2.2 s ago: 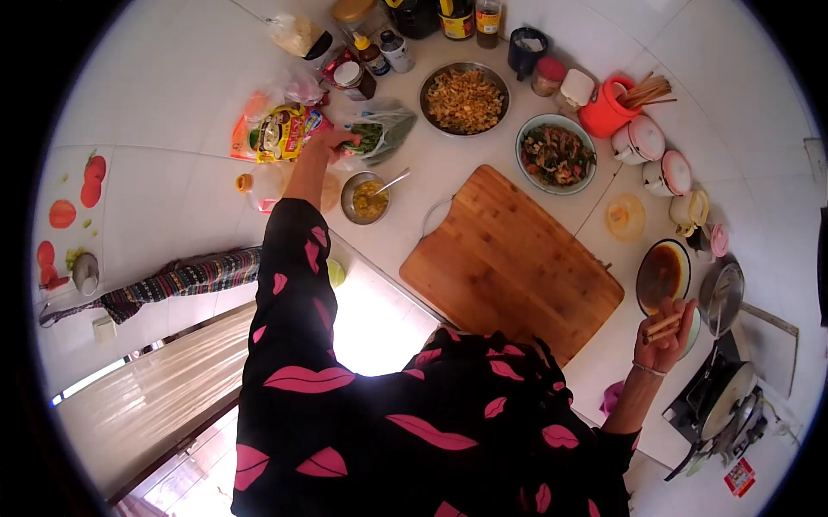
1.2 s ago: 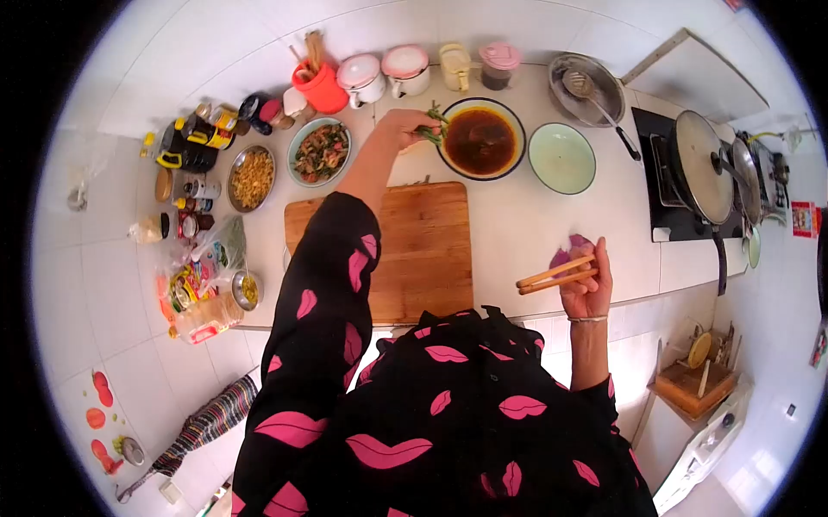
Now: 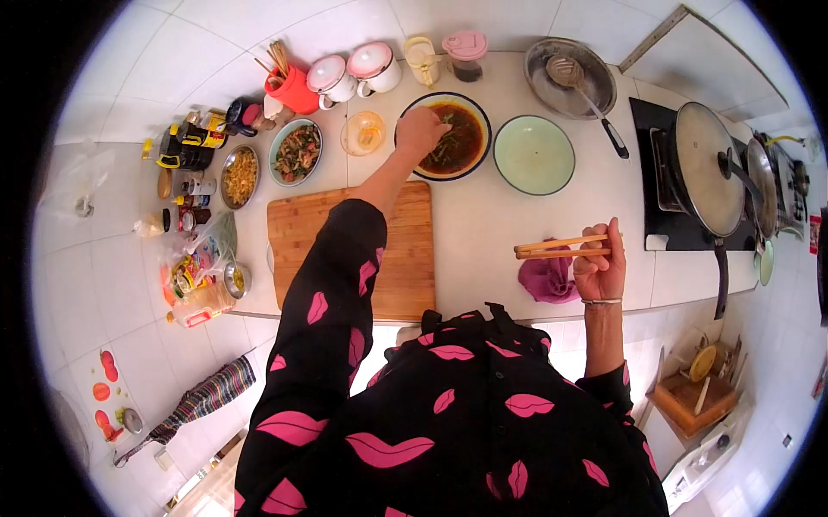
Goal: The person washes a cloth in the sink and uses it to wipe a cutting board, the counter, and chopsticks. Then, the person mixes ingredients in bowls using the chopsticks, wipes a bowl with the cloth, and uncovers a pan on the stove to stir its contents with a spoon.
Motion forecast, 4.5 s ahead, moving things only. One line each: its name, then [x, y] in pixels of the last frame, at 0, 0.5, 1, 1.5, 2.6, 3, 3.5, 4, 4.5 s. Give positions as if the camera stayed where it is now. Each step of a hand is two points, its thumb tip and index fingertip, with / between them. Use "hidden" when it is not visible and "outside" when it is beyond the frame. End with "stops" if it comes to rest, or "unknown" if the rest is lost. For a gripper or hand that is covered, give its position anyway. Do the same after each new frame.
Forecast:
pair of wooden chopsticks: [561, 247] [579, 227] [571, 183] [475, 141] [450, 136] [466, 138] [462, 140] [471, 135] [477, 132]
left hand: [445, 127]/[435, 127] [448, 136]/[448, 135] [646, 455]/[677, 438] [531, 389]/[560, 376] [387, 267]/[385, 242] [390, 274]/[387, 245] stops
right hand: [619, 223]/[603, 231] [632, 217]/[619, 219] [621, 191]/[602, 190] [502, 152]/[492, 144] [453, 132]/[452, 129] [469, 128]/[469, 130] [475, 122]/[471, 130] [482, 121]/[479, 128] [490, 121]/[487, 127]

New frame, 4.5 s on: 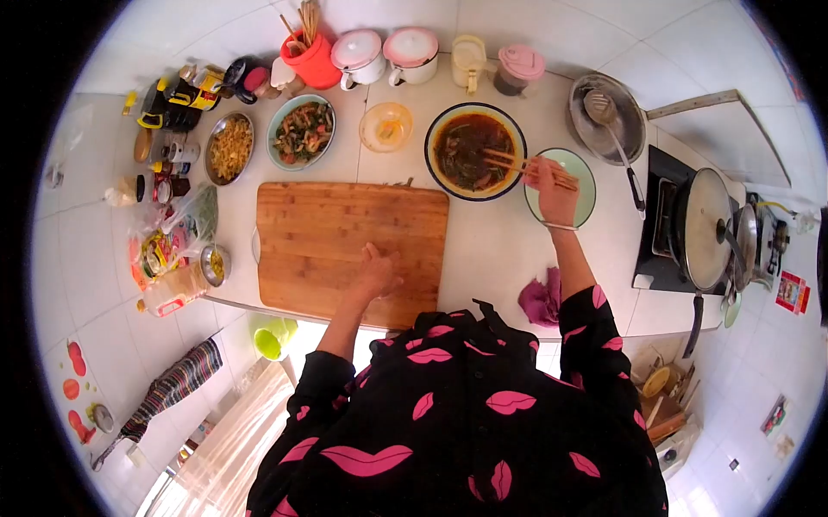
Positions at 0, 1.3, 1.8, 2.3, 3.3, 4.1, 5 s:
pair of wooden chopsticks: [525, 165] [549, 175] [605, 381] [563, 151] [500, 179] [501, 160] [501, 160]
small steel bowl of yellow minced seasoning: [215, 265] [215, 265] [215, 265] [215, 265] [215, 265] [213, 261] [266, 223]
small metal spoon: hidden hidden hidden hidden [201, 263] [216, 254] [220, 255]
left hand: [398, 283]/[395, 254] [399, 283]/[395, 258] [400, 283]/[396, 256] [396, 279]/[392, 253] [303, 284]/[303, 265] [224, 270]/[217, 265] [265, 249]/[258, 224]
right hand: [543, 159]/[535, 161] [586, 171]/[568, 171] [683, 234]/[653, 272] [586, 162]/[576, 151] [487, 185]/[491, 176] [286, 244]/[273, 234] [274, 233]/[271, 223]

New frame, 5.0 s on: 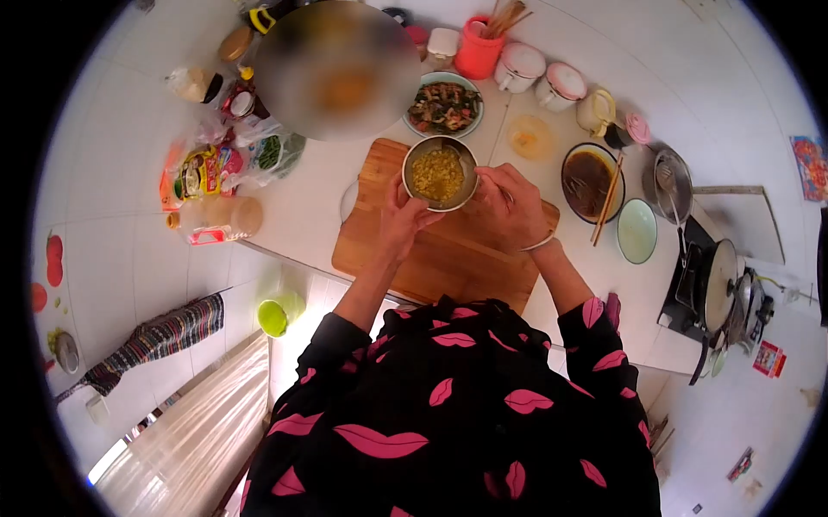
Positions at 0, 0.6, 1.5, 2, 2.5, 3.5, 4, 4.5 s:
small steel bowl of yellow minced seasoning: [440, 173] [504, 186] [539, 177] [535, 178] [516, 176] [470, 193] [372, 191] [300, 207]
small metal spoon: [476, 174] [544, 205] [600, 199] [620, 201] [590, 195] [510, 212] [399, 181] [305, 186]
left hand: [426, 199]/[410, 172] [486, 210]/[467, 173] [523, 200]/[504, 161] [519, 198]/[498, 163] [497, 196]/[481, 166] [442, 210]/[443, 177] [360, 219]/[356, 190] [308, 229]/[299, 215]
right hand: [485, 184]/[479, 173] [537, 213]/[531, 204] [602, 208]/[587, 201] [600, 209]/[604, 198] [596, 202]/[583, 198] [513, 226]/[503, 214] [445, 186]/[442, 173] [515, 234]/[509, 232]

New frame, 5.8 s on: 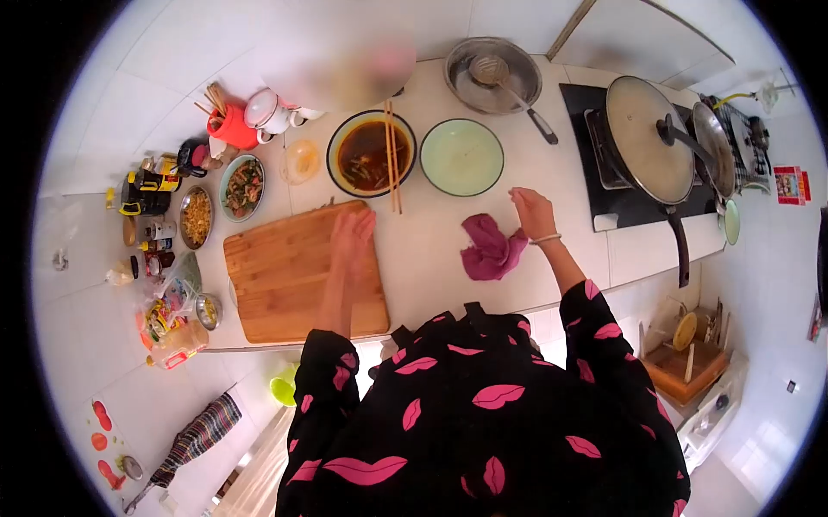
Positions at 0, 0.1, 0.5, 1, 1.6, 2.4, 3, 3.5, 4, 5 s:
pair of wooden chopsticks: [392, 158] [392, 158] [393, 156] [385, 154] [376, 157] stops
dark-rimmed enamel bowl of brown sauce: [371, 154] [371, 154] [371, 154] [364, 150] [357, 149] stops
pale green enamel bowl: [462, 158] [462, 158] [456, 155] [449, 149] [440, 132] stops
purple cloth: [492, 249] [492, 249] [492, 249] [492, 249] [492, 249] [491, 259] [397, 291] [263, 316] [256, 308] [284, 313]
wooden cutting board: [307, 274] [307, 274] [307, 274] [307, 274] [307, 274] [307, 274] [307, 274] [307, 274] [312, 276] [344, 275]
left hand: [351, 214]/[350, 206] [357, 203]/[353, 197] [360, 189]/[353, 178] [352, 183]/[341, 173] [342, 178]/[330, 172] [333, 230]/[331, 223] [385, 275]/[391, 261] [254, 302]/[250, 297] [248, 296]/[241, 292] [275, 299]/[268, 298]
right hand: [513, 197]/[509, 195] [515, 179]/[507, 176] [493, 166]/[488, 163] [486, 159]/[479, 157] [474, 143]/[471, 145] [494, 271]/[485, 251] [410, 272]/[410, 271] [394, 268]/[395, 270] [376, 268]/[384, 264] [423, 260]/[430, 256]

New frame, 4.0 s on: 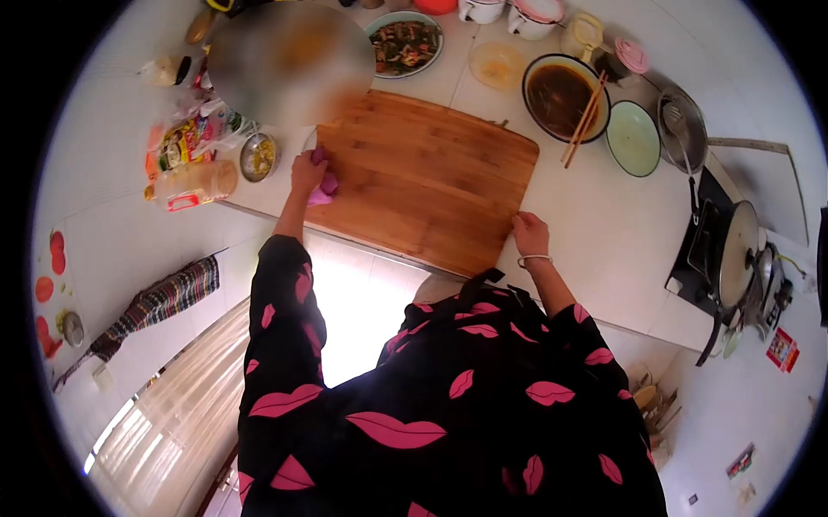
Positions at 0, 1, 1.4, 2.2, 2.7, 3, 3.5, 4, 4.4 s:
purple cloth: [321, 180] [363, 203] [420, 225] [532, 264] [546, 259] [525, 225] [457, 108] [363, 119] [483, 104]
wooden cutting board: [420, 180] [461, 199] [514, 219] [592, 242] [600, 243] [595, 239] [603, 246] stops
left hand: [325, 162]/[316, 154] [368, 183]/[357, 177] [431, 208]/[419, 201] [544, 250]/[538, 235] [557, 246]/[549, 236] [533, 214]/[521, 198] [472, 132]/[457, 107] [386, 137]/[367, 118] [488, 129]/[489, 104]
right hand: [515, 216]/[518, 215] [559, 234]/[561, 233] [604, 255]/[604, 252] [659, 277]/[667, 271] [660, 276]/[669, 271] [664, 282]/[673, 273] [635, 281]/[645, 272] [607, 257]/[613, 245] [594, 244]/[601, 227]

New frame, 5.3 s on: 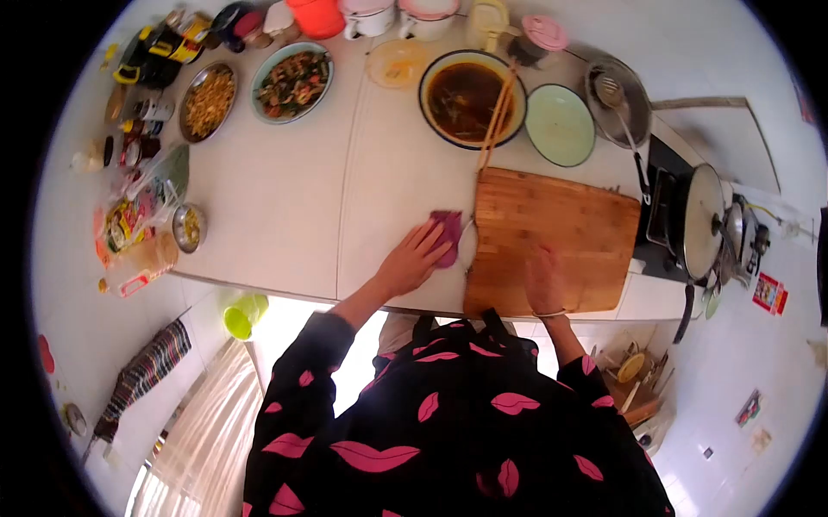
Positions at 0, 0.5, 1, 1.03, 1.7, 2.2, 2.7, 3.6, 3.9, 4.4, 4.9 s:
pale green enamel bowl: [560, 125] [560, 125] [560, 125] [560, 125] [575, 165] [525, 214] [460, 213] [296, 271] [346, 271] [357, 273] [346, 255]
purple cloth: [444, 238] [383, 240] [432, 230] [430, 229] [428, 231] [423, 230] [426, 293] [407, 265] [316, 287] [329, 276] [351, 342]
left hand: [434, 265]/[447, 242] [376, 267]/[385, 243] [429, 260]/[430, 226] [428, 260]/[430, 226] [425, 254]/[428, 226] [428, 255]/[426, 226] [372, 239]/[401, 212] [251, 290]/[269, 261] [286, 279]/[306, 253] [292, 276]/[316, 253] [288, 275]/[303, 249]
right hand: [529, 263]/[537, 245] [556, 291]/[560, 281] [585, 178]/[576, 177] [584, 171]/[574, 172] [583, 199]/[574, 193] [566, 244]/[557, 235] [523, 249]/[507, 235] [416, 255]/[406, 239] [334, 271]/[323, 245] [351, 268]/[338, 246] [354, 314]/[347, 303]

